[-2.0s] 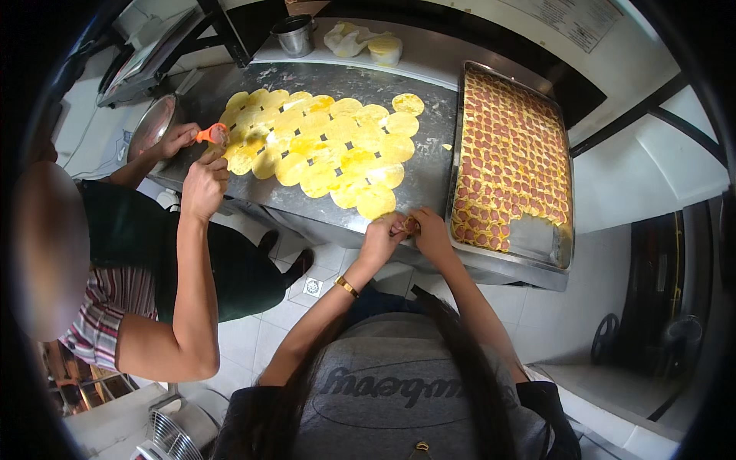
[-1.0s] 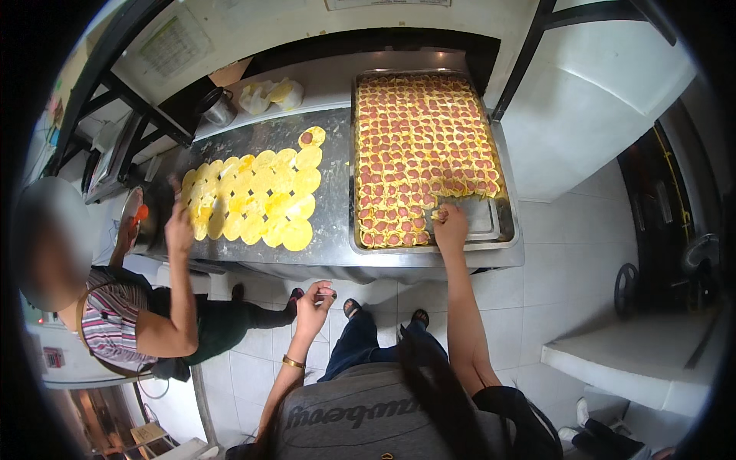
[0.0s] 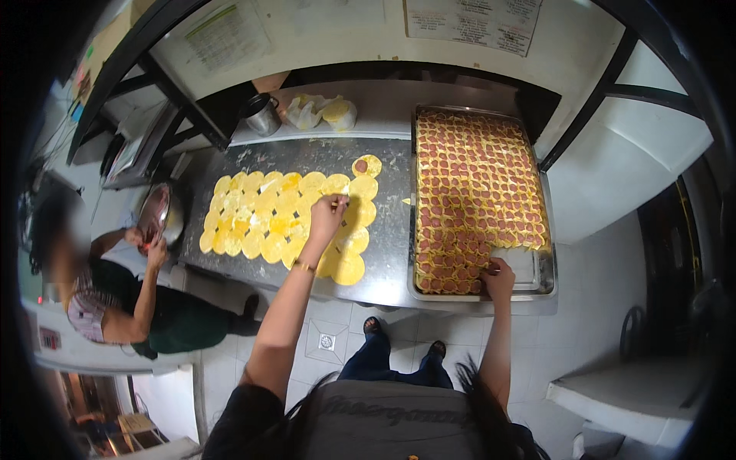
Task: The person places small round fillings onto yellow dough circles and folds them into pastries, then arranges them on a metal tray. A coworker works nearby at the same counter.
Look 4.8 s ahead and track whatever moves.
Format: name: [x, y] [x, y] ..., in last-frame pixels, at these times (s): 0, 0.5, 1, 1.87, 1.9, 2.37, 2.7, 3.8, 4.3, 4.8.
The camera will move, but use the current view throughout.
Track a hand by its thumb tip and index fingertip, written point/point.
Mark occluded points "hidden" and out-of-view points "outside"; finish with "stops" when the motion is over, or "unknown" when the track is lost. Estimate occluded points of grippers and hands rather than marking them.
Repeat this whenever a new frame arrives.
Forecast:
yellow dough circle with meat filling: [367, 167] [367, 167] [367, 165] [372, 261] [376, 267] [363, 289] stops
left hand: [345, 202]/[345, 199] [353, 177]/[350, 173] [355, 171]/[352, 173] [349, 259]/[358, 246] [357, 269]/[366, 254] [354, 291]/[355, 280] [359, 297]/[360, 282] [373, 301]/[368, 296] [373, 300]/[368, 287] [370, 296]/[363, 288]
right hand: [483, 271]/[489, 261] [489, 279]/[498, 267] [484, 272]/[491, 256] [466, 268]/[471, 249] [453, 266]/[457, 247] [382, 280]/[382, 276] [384, 292]/[380, 278] [384, 292]/[372, 277] [385, 293]/[374, 280] [391, 289]/[376, 277]

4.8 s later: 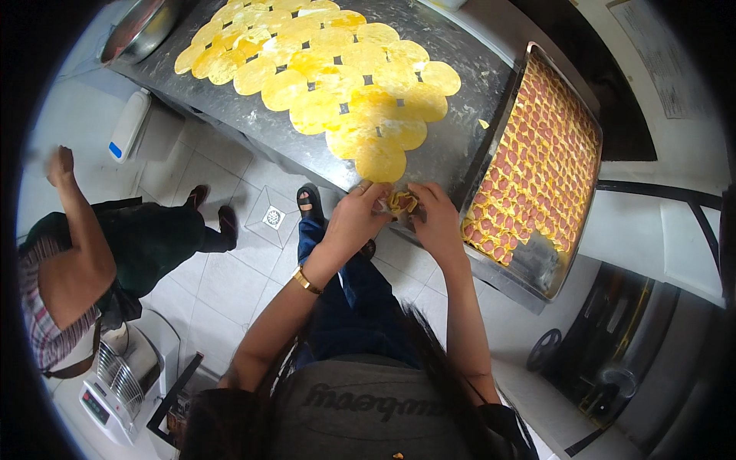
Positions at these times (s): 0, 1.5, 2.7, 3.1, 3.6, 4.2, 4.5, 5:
yellow dough circle with meat filling: [401, 202] [405, 207] [404, 202] [402, 203] [457, 217] [511, 244] [510, 245] hidden
left hand: [391, 209]/[387, 194] [399, 215]/[396, 200] [400, 211]/[403, 194] [392, 210]/[394, 193] [375, 217]/[380, 199] [387, 247]/[397, 235] [372, 251]/[382, 237] [352, 238]/[359, 225]
right hand: [418, 211]/[410, 189] [418, 214]/[411, 193] [414, 207]/[411, 195] [412, 210]/[406, 191] [456, 224]/[463, 209] [509, 246]/[516, 234] [511, 242]/[515, 238] [573, 269]/[570, 271]

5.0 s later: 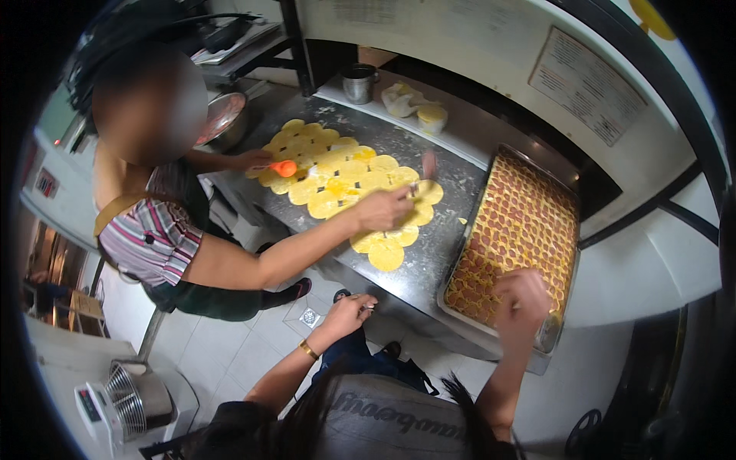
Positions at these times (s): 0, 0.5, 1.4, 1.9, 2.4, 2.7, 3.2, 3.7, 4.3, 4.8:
yellow dough circle with meat filling: [429, 192] [429, 192] [429, 192] [439, 183] [416, 248] [401, 267] [405, 267] [406, 258] [405, 278] [410, 280]
left hand: [368, 311]/[373, 302] [357, 285]/[360, 276] [426, 189]/[428, 183] [440, 178]/[444, 182] [408, 248]/[417, 247] [388, 268]/[396, 261] [396, 275]/[400, 268] [399, 265]/[396, 255] [402, 291]/[400, 277] [403, 292]/[405, 278]
right hand: [508, 291]/[500, 290] [369, 363]/[365, 363] [478, 316]/[478, 314] [448, 301]/[444, 298] [436, 259]/[434, 256] [417, 276]/[416, 274] [412, 281]/[415, 269] [416, 276]/[422, 262] [417, 285]/[412, 271] [422, 289]/[418, 276]

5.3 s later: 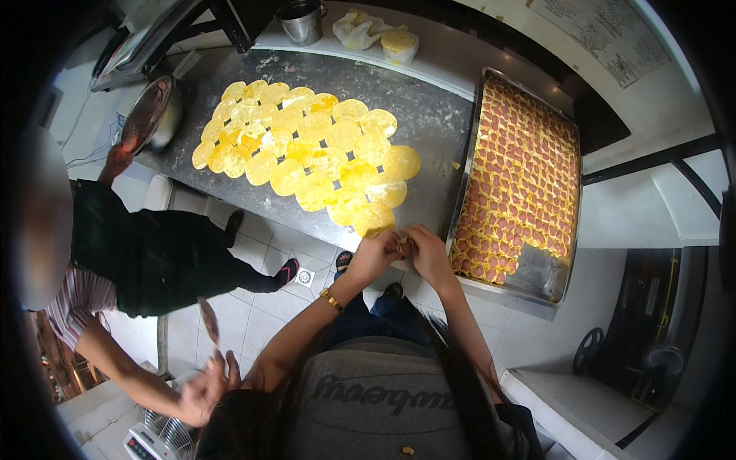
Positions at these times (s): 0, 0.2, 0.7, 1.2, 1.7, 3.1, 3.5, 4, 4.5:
yellow dough circle with meat filling: [404, 245] [404, 245] [406, 244] [408, 245] [408, 243] [418, 244] [416, 240] [424, 305] [431, 372]
left hand: [398, 257]/[396, 240] [401, 255]/[402, 238] [398, 251]/[398, 236] [403, 252]/[402, 240] [405, 253]/[402, 244] [292, 258]/[274, 238] [254, 311]/[235, 291] outside unknown
right hand: [414, 248]/[406, 232] [414, 249]/[407, 234] [415, 245]/[408, 231] [417, 249]/[408, 236] [419, 248]/[408, 232] [414, 237]/[414, 229] [415, 225]/[411, 220] [406, 276]/[399, 270] [441, 350]/[437, 347]

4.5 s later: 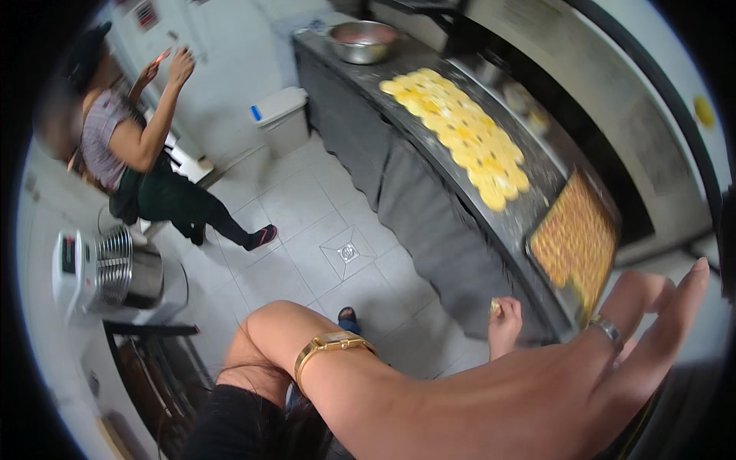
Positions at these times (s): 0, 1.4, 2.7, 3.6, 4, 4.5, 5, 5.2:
yellow dough circle with meat filling: [496, 308] [555, 283] [555, 284] [551, 284] [551, 284] [551, 284] hidden hidden
left hand: [577, 433]/[685, 343] [372, 275]/[387, 241] [431, 241]/[447, 228] [452, 233]/[461, 220] [465, 227]/[475, 214] [471, 233]/[478, 219] [471, 233]/[478, 220] [467, 223]/[474, 208]
right hand: [495, 309]/[496, 301] [546, 291]/[547, 289] [547, 294]/[543, 294] [549, 295]/[548, 287] [542, 295]/[540, 288] [542, 295]/[542, 292] [542, 302]/[543, 298] [554, 298]/[552, 294]

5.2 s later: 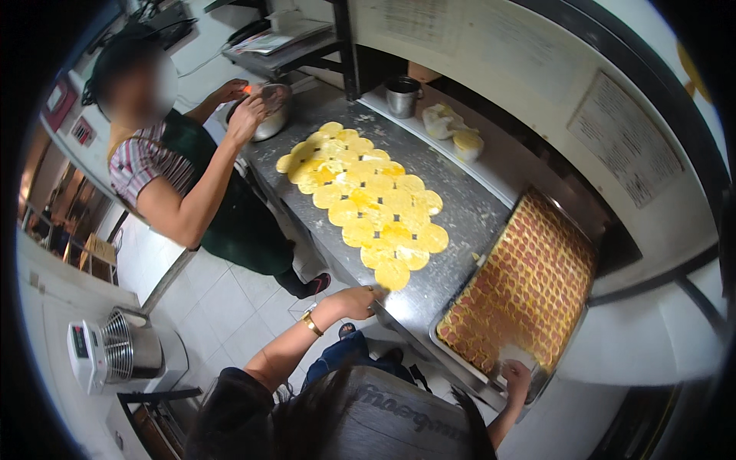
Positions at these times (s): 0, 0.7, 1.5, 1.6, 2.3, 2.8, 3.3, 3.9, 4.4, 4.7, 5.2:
left hand: [373, 314]/[386, 293] [322, 183]/[323, 164] [376, 273]/[386, 258] [387, 285]/[398, 271] outside outside outside [306, 358]/[302, 350] [412, 209]/[411, 205] [423, 204]/[421, 199] [430, 207]/[430, 201]
right hand: [506, 367]/[506, 362] [430, 263]/[430, 256] [435, 277]/[432, 272] [439, 279]/[434, 278] outside unknown

